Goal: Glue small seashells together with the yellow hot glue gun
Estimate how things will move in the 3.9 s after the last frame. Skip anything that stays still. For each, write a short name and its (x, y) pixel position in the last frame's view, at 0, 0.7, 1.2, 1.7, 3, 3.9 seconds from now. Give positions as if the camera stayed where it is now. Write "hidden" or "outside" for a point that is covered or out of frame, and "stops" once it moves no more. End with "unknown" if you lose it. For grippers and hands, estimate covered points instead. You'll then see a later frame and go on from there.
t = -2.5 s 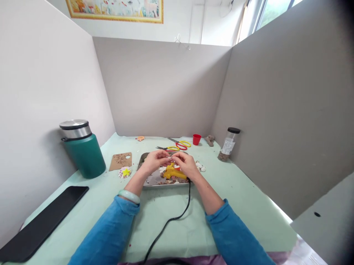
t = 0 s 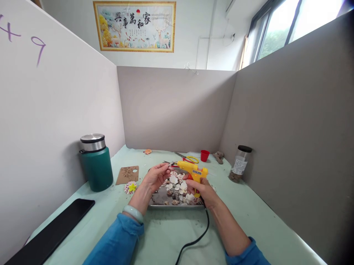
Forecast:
yellow hot glue gun: (193, 170) (191, 172) (190, 173) (189, 173) (188, 174) (187, 177)

